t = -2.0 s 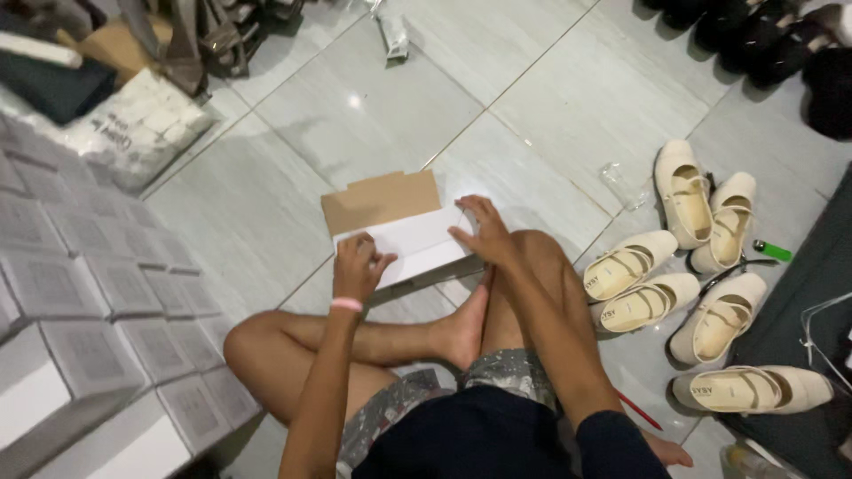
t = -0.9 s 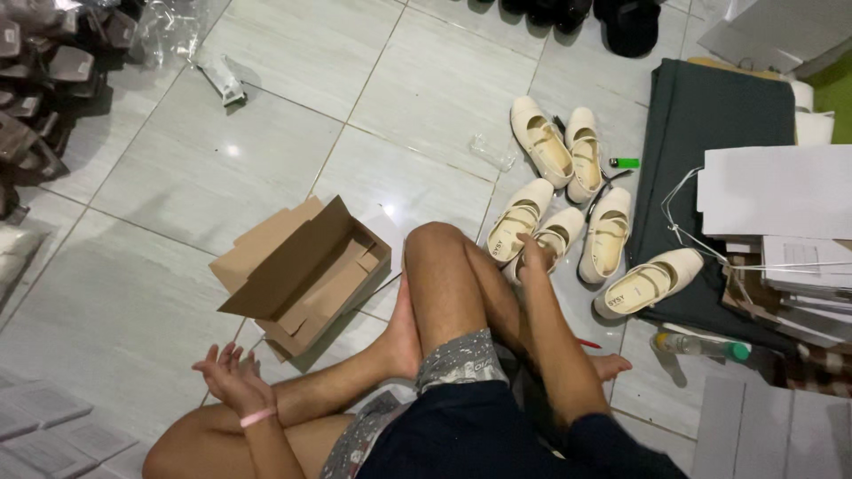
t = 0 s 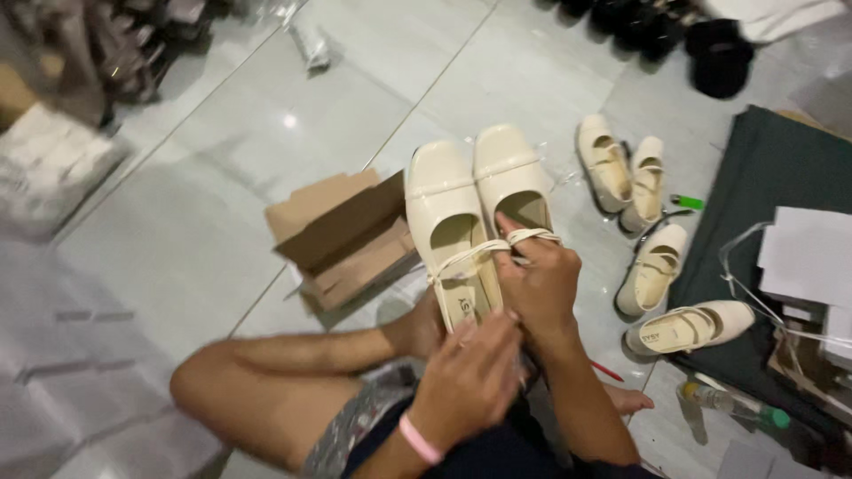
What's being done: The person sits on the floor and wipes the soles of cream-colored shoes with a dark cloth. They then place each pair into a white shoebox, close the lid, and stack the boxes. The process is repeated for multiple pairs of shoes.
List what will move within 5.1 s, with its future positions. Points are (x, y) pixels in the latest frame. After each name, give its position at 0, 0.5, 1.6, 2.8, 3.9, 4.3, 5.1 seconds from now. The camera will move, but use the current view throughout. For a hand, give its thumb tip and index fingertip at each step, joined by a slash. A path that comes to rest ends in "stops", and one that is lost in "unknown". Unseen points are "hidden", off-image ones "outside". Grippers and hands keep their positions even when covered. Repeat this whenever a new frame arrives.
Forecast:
cream strap shoe: (450, 233) (451, 297) (444, 303) (294, 369) (217, 391) stops
cream strap shoe: (516, 206) (482, 263) (473, 262) (313, 420) (371, 450) (345, 474) (322, 360)
left hand: (509, 372)/(506, 338) (458, 353)/(446, 314) (460, 353)/(454, 318) (392, 463)/(395, 434) (298, 456)/(359, 416) outside/(322, 417) (223, 364)/(265, 349)
right hand: (502, 241)/(504, 213) (473, 291)/(477, 274) (471, 293)/(473, 276) (356, 394)/(347, 356) (411, 406)/(364, 366) (393, 300)/(388, 289) (385, 329)/(369, 308)

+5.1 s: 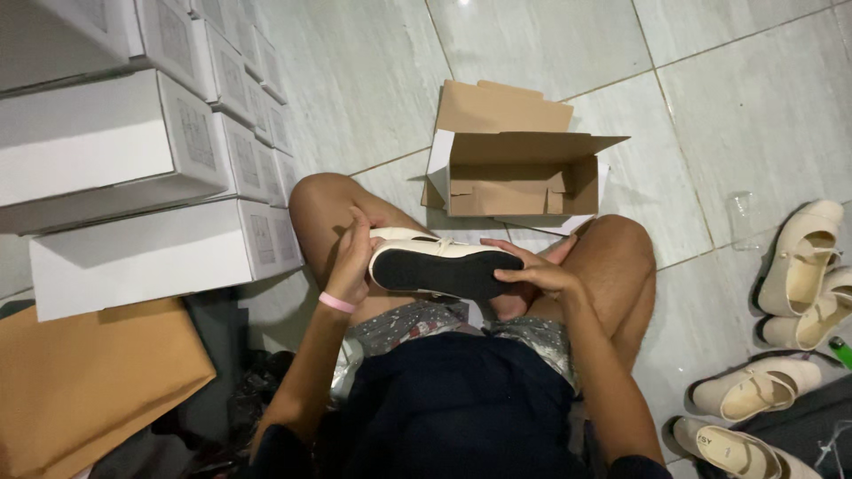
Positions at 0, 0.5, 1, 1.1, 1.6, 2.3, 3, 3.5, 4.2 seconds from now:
cream strap shoe: (419, 241) (416, 248) (412, 263) (408, 266) (407, 276) (651, 342) (759, 316) (769, 313) (755, 318)
cream strap shoe: (446, 270) (439, 275) (416, 291) (415, 293) (425, 302) (543, 393) (576, 361) (575, 362) (569, 364)
left hand: (353, 209)/(384, 218) (399, 300)/(363, 210) (390, 310)/(357, 247) (386, 310)/(357, 249) (368, 315)/(362, 256) (438, 387)/(453, 304) (522, 364)/(546, 304) (528, 367)/(548, 305) (521, 374)/(547, 311)
right hand: (495, 278)/(483, 246) (486, 290)/(477, 249) (464, 298)/(468, 236) (464, 297)/(467, 238) (481, 305)/(491, 245) (622, 411)/(694, 343) (559, 378)/(600, 341) (581, 377)/(608, 344) (592, 355)/(630, 324)

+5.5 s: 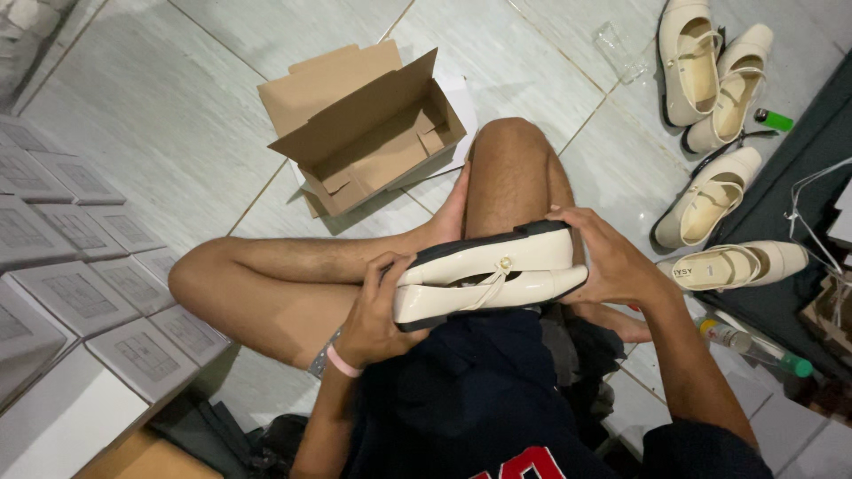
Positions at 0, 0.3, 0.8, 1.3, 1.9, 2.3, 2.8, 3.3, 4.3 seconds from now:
cream strap shoe: (487, 254) (466, 319) (462, 293) (462, 282) (418, 224) (434, 231) (437, 236) (345, 127) (371, 125)
cream strap shoe: (490, 294) (468, 278) (453, 253) (450, 244) (405, 184) (414, 187) (417, 192) (363, 159) (383, 151)
left hand: (433, 322)/(411, 255) (393, 277)/(397, 250) (368, 235)/(392, 286) (362, 230)/(390, 272) (300, 185)/(334, 220) (293, 185)/(334, 253) (274, 194)/(333, 273) (311, 215)/(260, 145) (335, 196)/(305, 154)
right hand: (555, 301)/(549, 216) (541, 257)/(543, 268) (520, 206)/(565, 254) (516, 187)/(552, 234) (468, 124)/(491, 162) (480, 113)/(490, 165) (506, 111)/(522, 160) (445, 143)/(406, 62) (443, 139)/(412, 78)

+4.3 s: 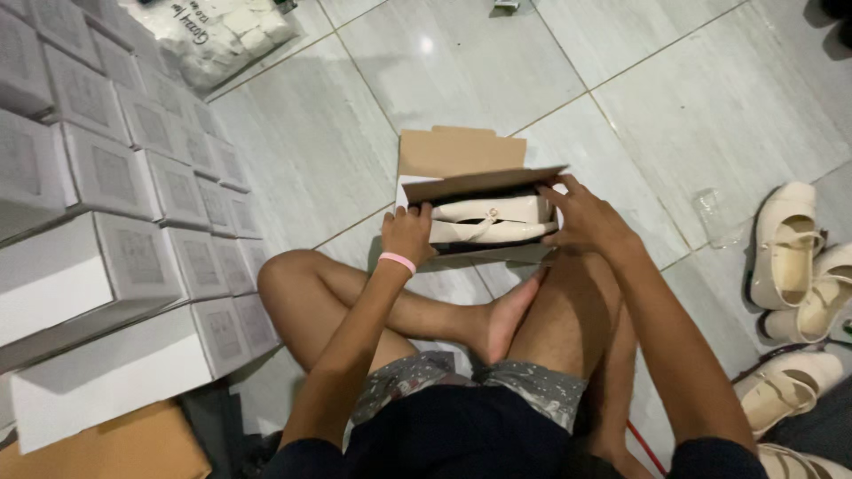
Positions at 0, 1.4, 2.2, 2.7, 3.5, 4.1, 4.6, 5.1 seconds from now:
white cardboard shoebox: (482, 216) (477, 221) (473, 215) (131, 226) (6, 230) stops
white cardboard shoebox: hidden hidden hidden (422, 222) (422, 222) (422, 222) (469, 203) (452, 221)
cream strap shoe: (490, 210) (476, 215) (469, 213) outside outside outside hidden hidden
cream strap shoe: (490, 234) (475, 236) (468, 234) (31, 344) outside outside hidden hidden
left hand: (432, 254)/(425, 211) (421, 247)/(389, 213) (401, 235)/(399, 222) outside outside (412, 259)/(408, 249) (434, 266)/(451, 248) (406, 223)/(382, 191)
right hand: (548, 246)/(542, 189) (554, 230)/(568, 198) (541, 224)/(541, 201) (278, 263)/(257, 195) (255, 249)/(233, 219) (459, 273)/(456, 257) (467, 288)/(469, 261) (470, 234)/(490, 220)

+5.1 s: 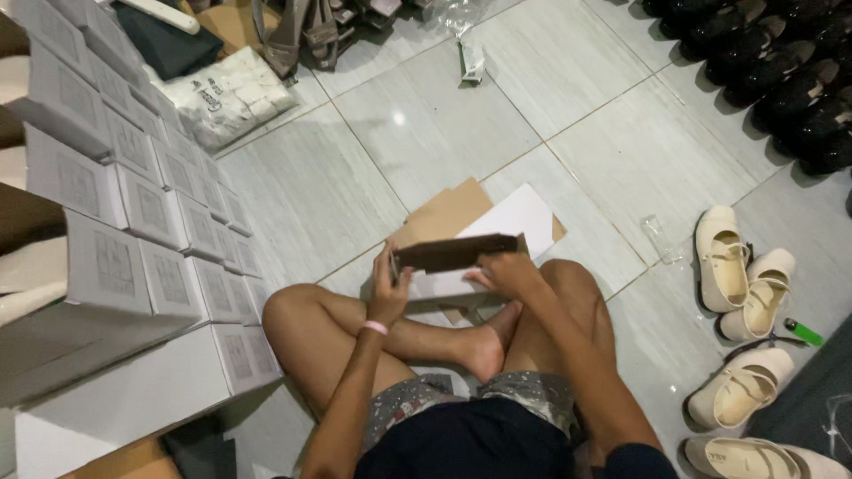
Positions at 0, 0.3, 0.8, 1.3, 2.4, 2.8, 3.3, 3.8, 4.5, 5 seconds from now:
cream strap shoe: (720, 259) (720, 259) (720, 259) (720, 259) (720, 259) (713, 274) (721, 249) (396, 331) (289, 349) (289, 349)
cream strap shoe: (759, 295) (759, 295) (759, 295) (759, 295) (759, 295) (762, 311) (769, 263) (394, 399) (471, 416) (438, 448)
left hand: (409, 270)/(386, 242) (427, 281)/(438, 257) (418, 269)/(429, 263) (434, 278)/(418, 270) (551, 302)/(592, 368) (544, 294)/(581, 349) (530, 297)/(563, 353) (197, 385)/(234, 347) (342, 386)/(404, 381) (369, 464)/(440, 461)
right hand: (468, 277)/(484, 265) (492, 260)/(504, 241) (492, 280)/(493, 268) (493, 278)/(501, 252) (523, 276)/(554, 252) (711, 286)/(744, 310) (733, 282)/(745, 279) (424, 360)/(420, 332) (481, 359)/(432, 379) (450, 400)/(429, 361)

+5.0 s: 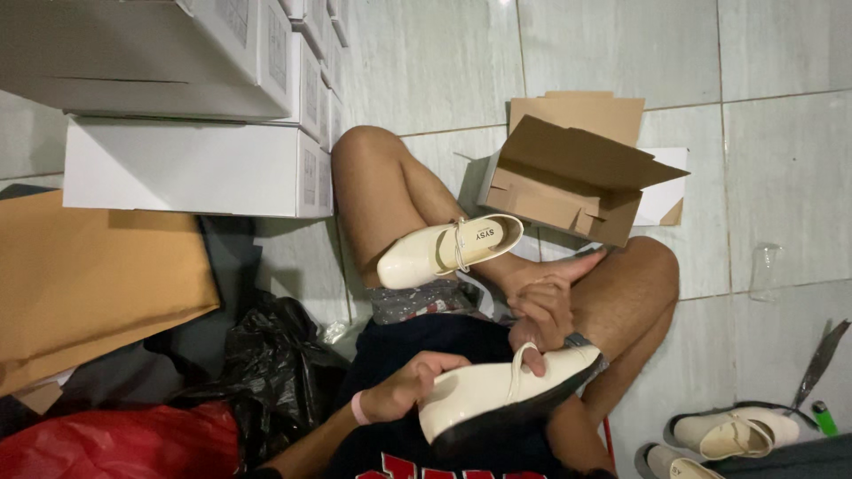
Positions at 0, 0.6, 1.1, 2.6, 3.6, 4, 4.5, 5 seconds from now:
cream strap shoe: (449, 250) (449, 250) (449, 250) (479, 253) (512, 262) (568, 281) (630, 317) (564, 347)
cream strap shoe: (506, 395) (464, 292) (466, 264) (466, 291) (482, 294) (501, 308) (514, 326) (531, 287)
left hand: (425, 365)/(476, 387) (351, 298)/(442, 273) (361, 249)/(437, 238) (403, 329)/(385, 241) (412, 319)/(401, 229) (422, 326)/(414, 230) (414, 336)/(416, 238) (445, 225)/(429, 299)
right hand: (530, 352)/(517, 297) (563, 236)/(544, 233) (524, 240)/(514, 218) (518, 303)/(540, 223) (546, 318)/(571, 240) (567, 337)/(603, 247) (575, 348)/(622, 258) (603, 270)/(587, 295)

